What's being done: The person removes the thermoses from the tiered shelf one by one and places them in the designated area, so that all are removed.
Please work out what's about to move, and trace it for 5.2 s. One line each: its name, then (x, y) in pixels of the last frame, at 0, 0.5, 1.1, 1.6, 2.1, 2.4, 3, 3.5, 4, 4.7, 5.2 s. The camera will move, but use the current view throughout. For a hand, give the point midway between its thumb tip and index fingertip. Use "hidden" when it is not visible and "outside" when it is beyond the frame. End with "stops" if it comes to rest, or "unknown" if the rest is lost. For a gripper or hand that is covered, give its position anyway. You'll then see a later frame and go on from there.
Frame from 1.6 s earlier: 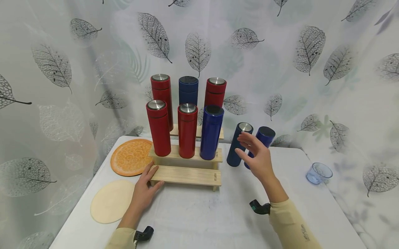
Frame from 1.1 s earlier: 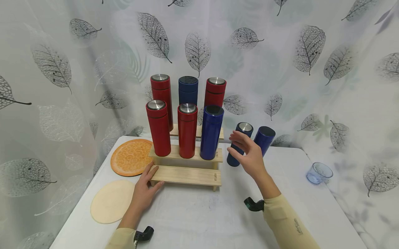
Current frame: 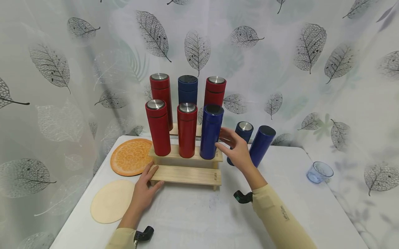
glossy blue thermos: (211, 132) (211, 132) (211, 132) (211, 132) (212, 132) (214, 132) (221, 132) (228, 133) (235, 134) (246, 135) (254, 136)
right hand: (219, 136) (216, 135) (214, 135) (214, 135) (215, 135) (217, 135) (224, 136) (231, 137) (238, 138) (250, 139) (257, 140)

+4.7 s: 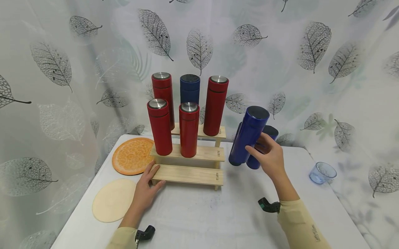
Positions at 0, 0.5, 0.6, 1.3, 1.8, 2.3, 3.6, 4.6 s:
glossy blue thermos: (248, 135) (257, 136) (258, 137) (265, 138) (271, 138) (280, 139) (288, 144) (285, 148)
right hand: (252, 139) (260, 141) (261, 141) (267, 143) (274, 143) (281, 144) (291, 148) (288, 152)

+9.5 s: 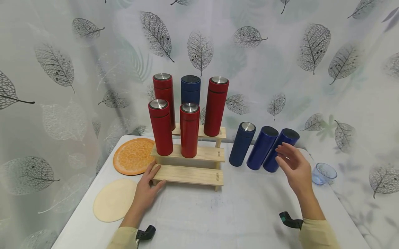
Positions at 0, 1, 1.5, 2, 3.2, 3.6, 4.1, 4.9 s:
right hand: (282, 151) (255, 146) (243, 145) (232, 144) (214, 138) (208, 136) (203, 134) (196, 132)

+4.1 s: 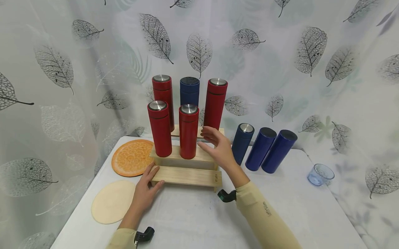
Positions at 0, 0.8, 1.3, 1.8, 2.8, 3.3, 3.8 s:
red thermos with steel lid: (188, 131) (188, 131) (188, 132) (188, 132) (189, 132) (193, 132) (198, 133)
right hand: (202, 135) (195, 133) (192, 133) (191, 132) (192, 133) (196, 132) (201, 134)

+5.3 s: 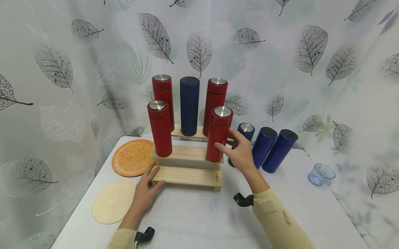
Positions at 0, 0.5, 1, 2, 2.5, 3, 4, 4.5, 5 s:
red thermos with steel lid: (218, 134) (225, 135) (234, 136) (244, 143) (244, 150) (244, 156) (244, 159) stops
right hand: (221, 136) (228, 137) (237, 138) (247, 144) (248, 151) (247, 157) (246, 161) stops

